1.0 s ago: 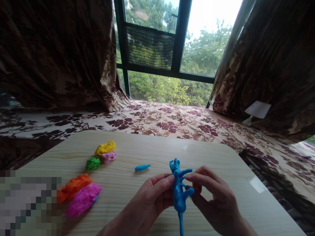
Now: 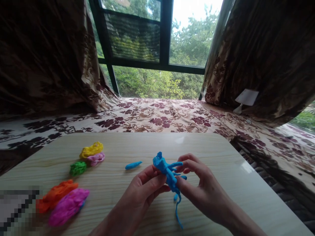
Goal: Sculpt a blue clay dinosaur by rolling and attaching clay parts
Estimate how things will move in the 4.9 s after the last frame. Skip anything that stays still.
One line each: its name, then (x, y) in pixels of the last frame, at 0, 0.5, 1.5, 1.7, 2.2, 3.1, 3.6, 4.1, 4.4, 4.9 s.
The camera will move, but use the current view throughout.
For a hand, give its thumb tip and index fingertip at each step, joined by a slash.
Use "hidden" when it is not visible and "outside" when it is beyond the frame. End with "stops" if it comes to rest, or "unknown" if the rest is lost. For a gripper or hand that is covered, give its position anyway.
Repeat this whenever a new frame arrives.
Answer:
blue clay dinosaur: (169, 174) (171, 176) (167, 180) (168, 181) (169, 184) (167, 184) (167, 184) (168, 184) (167, 184) (161, 179)
left hand: (167, 173)/(173, 164) (172, 175)/(179, 166) (165, 171)/(174, 170) (166, 171)/(175, 169) (167, 172)/(176, 173) (166, 174)/(175, 175) (166, 174)/(177, 172) (166, 174)/(176, 176) (167, 174)/(176, 176) (159, 170)/(168, 170)
right hand: (179, 180)/(176, 177) (178, 180)/(177, 179) (183, 181)/(176, 173) (182, 183)/(172, 176) (182, 185)/(174, 183) (180, 186)/(170, 186) (181, 185)/(173, 183) (181, 187)/(172, 184) (180, 186)/(171, 184) (191, 169)/(184, 165)

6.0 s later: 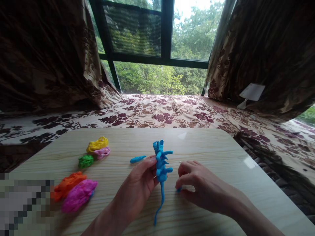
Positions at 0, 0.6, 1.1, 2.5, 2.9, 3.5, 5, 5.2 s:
blue clay dinosaur: (161, 164) (163, 161) (167, 161) (170, 164) (170, 166) (169, 166) (171, 168) (171, 169)
small blue clay spike: (179, 190) (183, 158) (185, 165) hidden hidden hidden hidden hidden
left hand: (158, 160)/(163, 158) (159, 159)/(164, 155) (167, 163)/(170, 158) (174, 170)/(172, 157) (176, 173)/(174, 160) (174, 172)/(172, 160) (174, 173)/(171, 160) (176, 174)/(173, 162)
right hand: (185, 192)/(180, 195) (189, 165)/(184, 158) (189, 170)/(185, 166) (189, 172)/(179, 165) (190, 173)/(178, 167) (186, 173)/(178, 170) stops

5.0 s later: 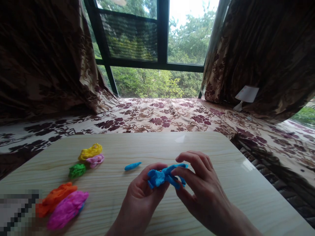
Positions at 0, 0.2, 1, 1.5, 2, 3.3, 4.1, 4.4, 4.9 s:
blue clay dinosaur: (165, 176) (165, 177) (163, 171) (165, 176) (164, 177) (154, 170) (159, 168) (161, 169) (163, 170)
small blue clay spike: hidden hidden hidden hidden hidden (178, 185) (173, 171) hidden hidden
left hand: (169, 181)/(166, 167) (170, 182)/(167, 169) (164, 176)/(165, 164) (168, 181)/(167, 167) (169, 182)/(168, 168) (148, 165)/(154, 163) (158, 169)/(162, 165) (162, 172)/(166, 167) (166, 174)/(168, 170)
right hand: (180, 180)/(173, 174) (180, 180)/(172, 176) (180, 179)/(173, 170) (181, 180)/(173, 176) (179, 180)/(172, 176) (185, 185)/(179, 185) (181, 177)/(173, 171) (178, 180)/(171, 176) (179, 175)/(172, 173)

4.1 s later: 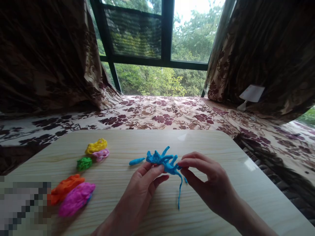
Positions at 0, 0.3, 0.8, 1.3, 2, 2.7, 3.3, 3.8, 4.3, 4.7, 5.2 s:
blue clay dinosaur: (164, 163) (166, 164) (168, 165) (168, 166) (169, 168) (168, 167) (167, 168) (168, 172) (169, 166) stops
left hand: (162, 165)/(166, 161) (166, 167)/(170, 162) (170, 169)/(173, 166) (172, 171)/(174, 167) (174, 174)/(176, 167) (173, 171)/(177, 164) (173, 171)/(174, 164) (175, 176)/(172, 164) (172, 172)/(174, 166) (169, 170)/(175, 162) (168, 170)/(173, 163)
right hand: (185, 172)/(178, 166) (182, 175)/(175, 171) (183, 171)/(177, 169) (181, 174)/(176, 171) (181, 175)/(176, 174) (183, 175)/(178, 172) (182, 174)/(179, 169) (182, 174)/(179, 170) (181, 174)/(179, 171) (183, 175)/(178, 171) (183, 172)/(181, 170)

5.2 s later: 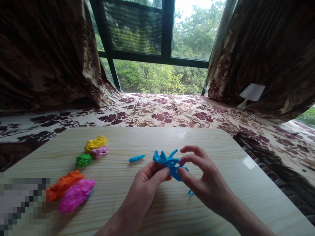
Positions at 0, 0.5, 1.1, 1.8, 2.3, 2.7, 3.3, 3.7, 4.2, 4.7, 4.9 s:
blue clay dinosaur: (169, 163) (158, 166) (160, 167) (164, 164) (162, 166) (154, 163) (163, 163) (167, 164) (167, 163) (151, 151) (141, 150)
small blue clay spike: hidden (187, 175) (185, 172) (184, 167) (185, 163) (183, 163) (179, 166) (175, 169) hidden hidden hidden
left hand: (169, 167)/(174, 160) (154, 159)/(162, 158) (154, 162)/(163, 153) (162, 163)/(167, 158) (160, 164)/(166, 158) (157, 157)/(157, 150) (160, 159)/(165, 154) (164, 163)/(170, 155) (165, 163)/(170, 156) (147, 151)/(151, 144) (138, 149)/(144, 144)
right hand: (184, 169)/(181, 167) (193, 170)/(190, 174) (191, 174)/(187, 179) (189, 172)/(187, 168) (188, 167)/(185, 161) (188, 167)/(185, 164) (185, 169)/(181, 165) (183, 172)/(177, 169) (183, 170)/(177, 167) (192, 169)/(188, 173) (189, 171)/(186, 173)

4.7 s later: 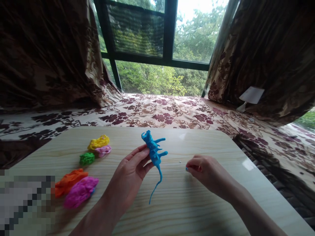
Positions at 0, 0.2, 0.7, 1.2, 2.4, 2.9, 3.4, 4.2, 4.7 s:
blue clay dinosaur: (153, 150) (143, 149) (109, 141) (118, 142) (185, 144) (187, 145) (186, 145) (187, 145) (211, 135)
small blue clay spike: (188, 169) (185, 167) hidden hidden hidden (140, 151) (140, 151) hidden hidden
left hand: (150, 150)/(153, 144) (141, 148)/(147, 143) (108, 140)/(112, 138) (116, 143)/(121, 138) (147, 152)/(153, 150) (150, 154)/(156, 153) (152, 154)/(157, 153) (145, 150)/(149, 148) (145, 150)/(148, 147)
right hand: (192, 168)/(188, 172) (189, 170)/(185, 173) (142, 158)/(140, 159) (140, 150)/(137, 148) (192, 147)/(189, 144) (194, 149)/(191, 142) (195, 149)/(191, 143) (205, 140)/(201, 133) (216, 136)/(213, 132)

